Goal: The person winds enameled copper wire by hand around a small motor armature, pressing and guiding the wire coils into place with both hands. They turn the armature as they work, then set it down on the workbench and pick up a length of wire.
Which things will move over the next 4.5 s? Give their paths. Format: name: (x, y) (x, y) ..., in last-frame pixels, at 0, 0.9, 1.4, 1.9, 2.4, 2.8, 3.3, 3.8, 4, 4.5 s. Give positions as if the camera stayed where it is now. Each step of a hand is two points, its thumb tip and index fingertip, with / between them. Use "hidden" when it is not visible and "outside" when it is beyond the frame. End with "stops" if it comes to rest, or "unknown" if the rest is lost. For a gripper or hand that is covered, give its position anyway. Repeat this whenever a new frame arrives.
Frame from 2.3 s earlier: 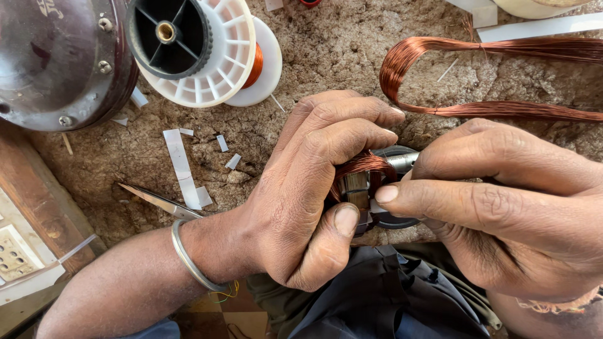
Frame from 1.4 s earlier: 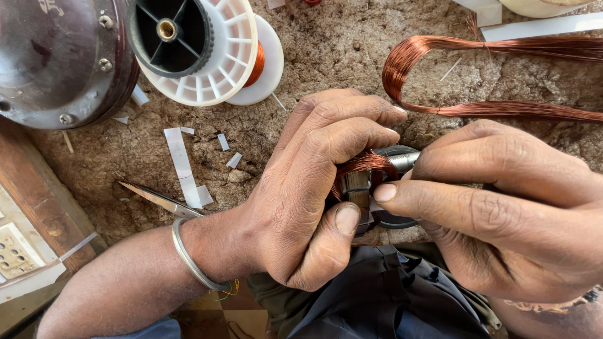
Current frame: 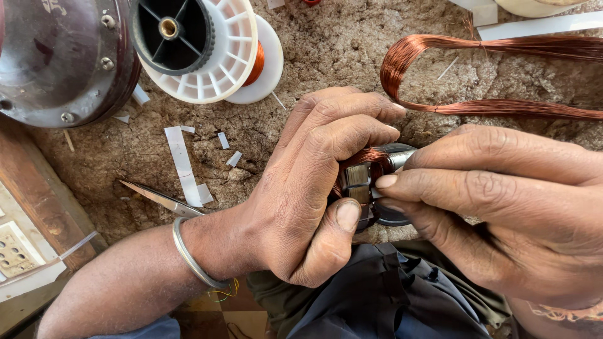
right hand: (393, 200)/(389, 175) (391, 192)/(392, 174) (390, 195)/(392, 178) (386, 196)/(391, 180) (395, 211)/(393, 185) (391, 211)/(370, 180) (376, 211)/(374, 177) (385, 217)/(390, 187) (383, 210)/(374, 185) (408, 215)/(399, 191)

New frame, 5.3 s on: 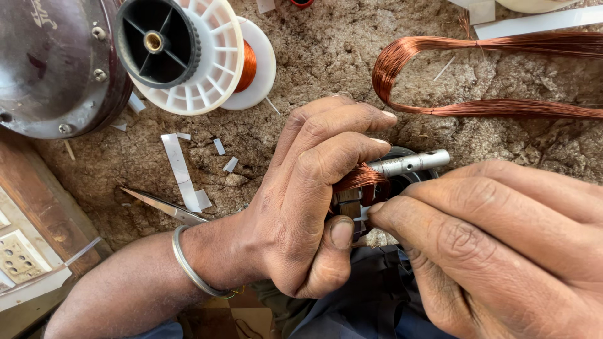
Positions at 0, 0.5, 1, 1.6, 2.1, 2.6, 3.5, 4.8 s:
small white insulation strip: (363, 215) (369, 209) (370, 217) (366, 221) (376, 223) (376, 223) (368, 228) hidden
left hand: (348, 219)/(364, 148) (345, 235)/(366, 134) (343, 242)/(360, 142) (343, 248)/(354, 144) (344, 247)/(347, 147) (341, 243)/(340, 148) (345, 252)/(346, 148) (335, 231)/(362, 150)
right hand: (388, 216)/(377, 198) (390, 217)/(391, 191) (388, 213)/(391, 203) (396, 217)/(392, 210) (385, 219)/(399, 197) (392, 225)/(398, 206) (382, 219)/(392, 208) (385, 211)/(405, 203)

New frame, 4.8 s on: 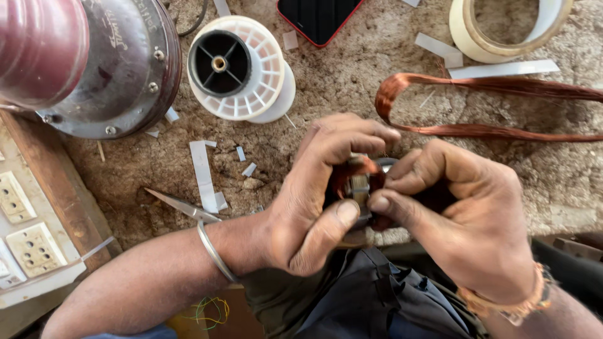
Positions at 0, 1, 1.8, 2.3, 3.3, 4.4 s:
small motor armature with copper windings: (358, 191) (347, 216) (343, 195) (349, 178) (365, 178) (366, 186)
left hand: (348, 206)/(370, 142) (359, 219)/(362, 186) (371, 221)/(341, 209) (358, 210)/(339, 191) (369, 227)/(383, 143) (374, 223)/(380, 144)
right hand: (383, 200)/(399, 193) (386, 193)/(391, 181) (377, 186)/(406, 177) (400, 160)/(406, 149) (389, 178)/(395, 168) (390, 185)/(391, 172)

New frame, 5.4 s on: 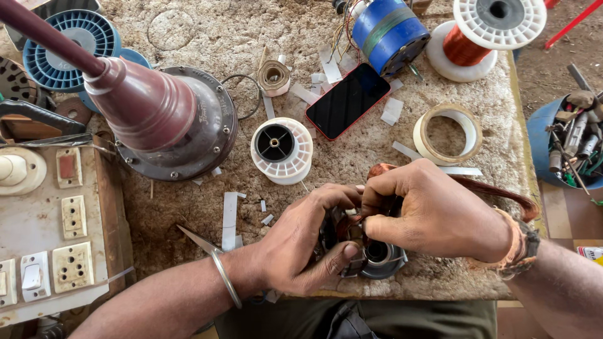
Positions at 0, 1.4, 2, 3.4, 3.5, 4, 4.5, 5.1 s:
small motor armature with copper windings: (347, 240) (358, 238) (350, 258) (338, 245) (339, 244) (340, 246) (344, 243) (350, 245)
left hand: (352, 250)/(350, 206) (366, 309)/(354, 182) (349, 290)/(359, 231) (335, 274)/(324, 262) (336, 273)/(324, 258) (349, 264)/(340, 262) (354, 257)/(345, 260) (350, 268)/(347, 260)
right hand: (375, 223)/(375, 213) (389, 169)/(397, 173) (403, 165)/(414, 166) (377, 268)/(368, 257) (377, 269)/(369, 257) (375, 267)/(375, 253) (374, 265)/(380, 249) (391, 278)/(385, 262)

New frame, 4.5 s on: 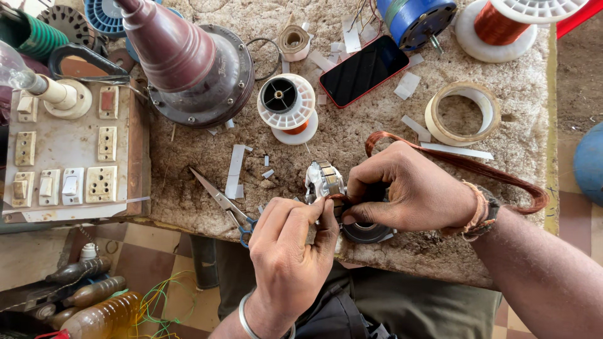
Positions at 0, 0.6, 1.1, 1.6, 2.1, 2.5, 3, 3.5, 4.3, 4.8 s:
small motor armature with copper windings: (326, 193) (329, 191) (328, 201) (326, 201) (326, 202) (325, 198) (328, 196) (324, 204) (327, 202) (315, 217)
left hand: (331, 205)/(321, 203) (325, 214)/(321, 202) (327, 229)/(321, 220) (332, 238)/(327, 228) (331, 241)/(327, 238) (330, 234)/(331, 229) (341, 246)/(342, 244) (322, 253)/(316, 253) (324, 202)/(339, 176) (315, 226)/(325, 201)
right hand: (353, 220)/(362, 206) (362, 227)/(359, 212) (371, 179)/(360, 172) (364, 217)/(353, 205) (355, 240)/(346, 228) (354, 227)/(350, 221) (358, 226)/(355, 217) (342, 240)/(341, 226) (354, 227)/(353, 209) (337, 251)/(337, 227)

